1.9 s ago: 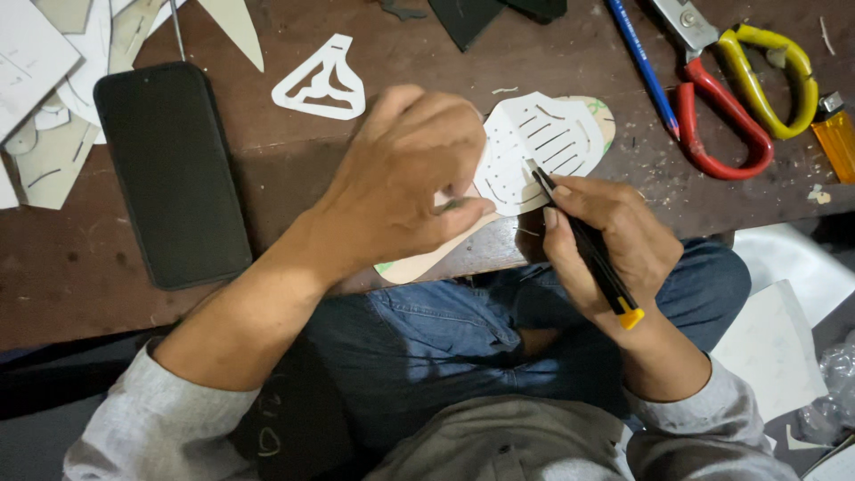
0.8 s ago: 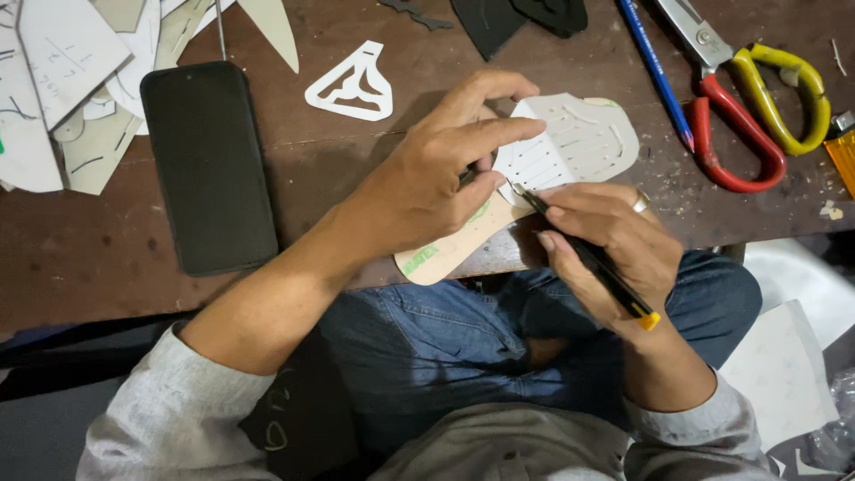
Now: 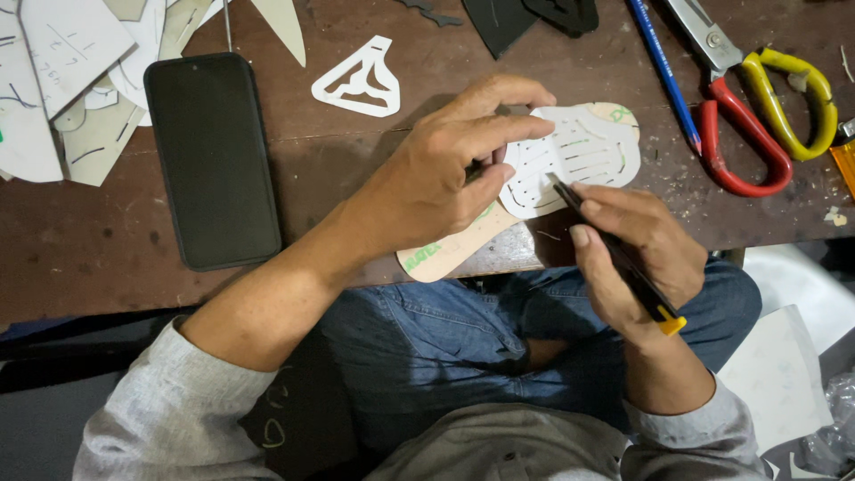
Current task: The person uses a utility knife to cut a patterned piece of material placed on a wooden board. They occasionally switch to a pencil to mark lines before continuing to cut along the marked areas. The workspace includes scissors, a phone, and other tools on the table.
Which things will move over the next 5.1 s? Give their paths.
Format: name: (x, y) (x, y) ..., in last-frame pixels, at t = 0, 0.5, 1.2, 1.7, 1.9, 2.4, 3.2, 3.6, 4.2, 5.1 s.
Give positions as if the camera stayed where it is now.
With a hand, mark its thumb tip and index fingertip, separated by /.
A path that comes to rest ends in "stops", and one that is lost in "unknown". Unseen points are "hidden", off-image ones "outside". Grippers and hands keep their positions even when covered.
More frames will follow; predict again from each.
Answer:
black and yellow utility knife: (616, 254) (599, 262) (612, 256) (599, 251) (622, 259) (590, 231) (577, 232) (571, 232) (567, 240) (567, 250)
white slotted paper pattern: (566, 159) (560, 153) (550, 154) (541, 133) (536, 144) (531, 157) (536, 163) stops
left hand: (507, 164)/(553, 137) (505, 167)/(546, 128) (499, 143)/(542, 108) (509, 127)/(525, 95) (502, 132)/(523, 96) (507, 157)/(518, 120) (490, 166)/(510, 157) (484, 174)/(507, 172) (479, 177)/(504, 171) (488, 175)/(510, 171)
right hand: (576, 231)/(583, 219) (555, 235)/(563, 222) (572, 225)/(579, 215) (564, 220)/(570, 200) (574, 228)/(580, 206) (538, 214)/(536, 197) (533, 218)/(527, 204) (532, 222)/(525, 204) (527, 217)/(528, 208) (528, 220)/(533, 221)

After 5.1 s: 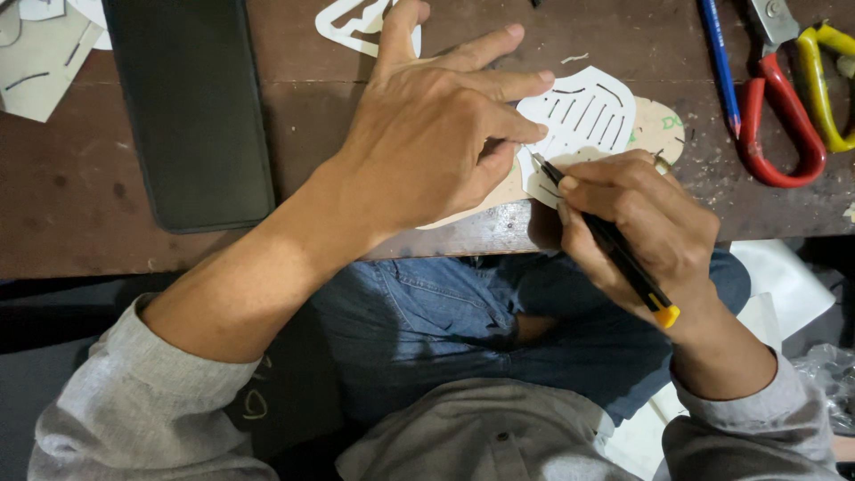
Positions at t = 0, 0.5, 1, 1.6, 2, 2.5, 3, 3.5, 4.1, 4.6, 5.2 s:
black and yellow utility knife: (603, 237) (599, 251) (592, 262) (609, 223) (606, 220) (609, 219) (608, 224) (603, 234) (601, 241) (598, 253) (586, 266)
right hand: (561, 200)/(567, 201) (564, 212)/(569, 212) (564, 218)/(568, 218) (564, 192)/(566, 185) (562, 191)/(561, 185) (566, 192)/(563, 183) (560, 196)/(565, 189) (559, 197)/(565, 197) (561, 205)/(564, 199) (563, 214)/(569, 212) (557, 219)/(562, 221)

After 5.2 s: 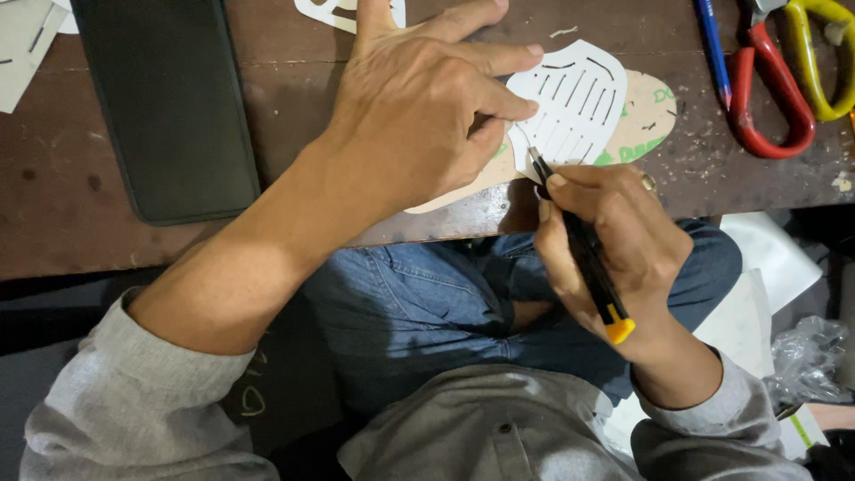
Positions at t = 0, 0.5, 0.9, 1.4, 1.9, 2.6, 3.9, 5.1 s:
black and yellow utility knife: (580, 243) (604, 239) (597, 236) (611, 231) (613, 214) (605, 213) (606, 217) (625, 208)
white slotted paper pattern: (564, 111) (565, 111) (573, 105) (572, 117) (560, 97) (569, 93) (570, 94) (572, 129)
tan insole-shaped board with green print: (534, 143) (534, 143) (534, 143) (534, 143) (534, 143) (534, 143) (534, 143) (551, 159)
left hand: (508, 119)/(529, 121) (508, 123)/(524, 118) (507, 114)/(560, 30) (519, 83)/(561, 60) (521, 141)/(516, 112) (513, 126)/(499, 126) (526, 67)/(567, 30) (523, 143)/(571, 89)
right hand: (549, 197)/(555, 199) (566, 203)/(569, 190) (562, 198)/(563, 187) (564, 205)/(576, 188) (570, 180)/(583, 157) (568, 179)/(582, 157) (574, 180)/(585, 161) (586, 177)/(598, 158)

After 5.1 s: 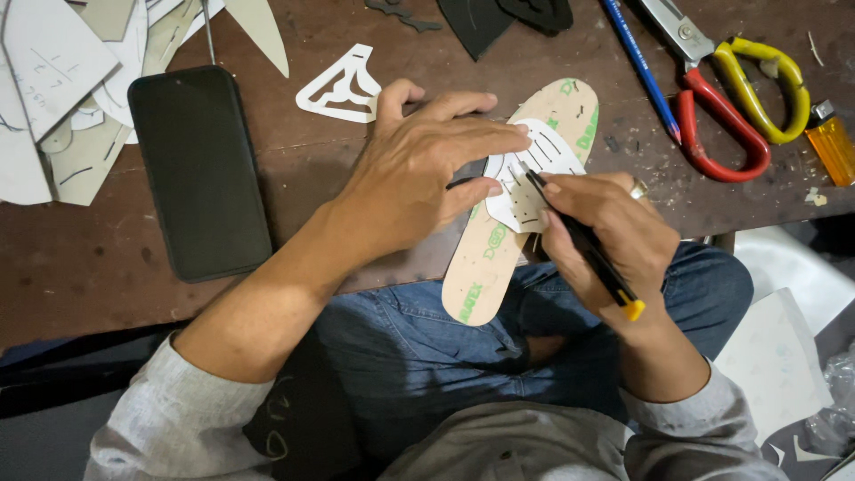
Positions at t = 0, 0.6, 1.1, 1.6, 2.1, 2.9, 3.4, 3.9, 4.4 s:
black and yellow utility knife: (581, 239) (571, 239) (573, 245) (620, 236) (609, 218) (594, 221) (602, 226) (626, 237) (629, 234)
white slotted paper pattern: (533, 175) (528, 174) (531, 174) (535, 181) (534, 183) (532, 183) (534, 182) (537, 194) (542, 194)
left hand: (494, 191)/(526, 144) (502, 207)/(526, 137) (500, 205)/(523, 139) (504, 207)/(526, 139) (499, 212)/(513, 153) (501, 208)/(512, 151) (498, 211)/(515, 151) (513, 234)/(526, 161) (510, 237)/(534, 177)
right hand: (544, 215)/(552, 199) (537, 217)/(538, 203) (535, 218)/(541, 208) (580, 211)/(583, 200) (574, 191)/(574, 175) (561, 192)/(561, 185) (568, 204)/(569, 192) (588, 205)/(587, 199) (598, 204)/(594, 191)

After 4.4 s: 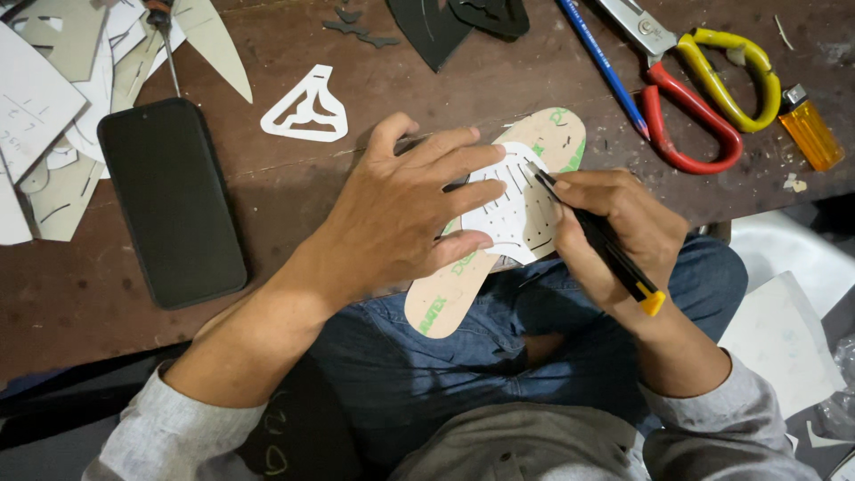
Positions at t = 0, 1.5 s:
right hand: (562, 210)/(558, 197) (545, 222)/(552, 214)

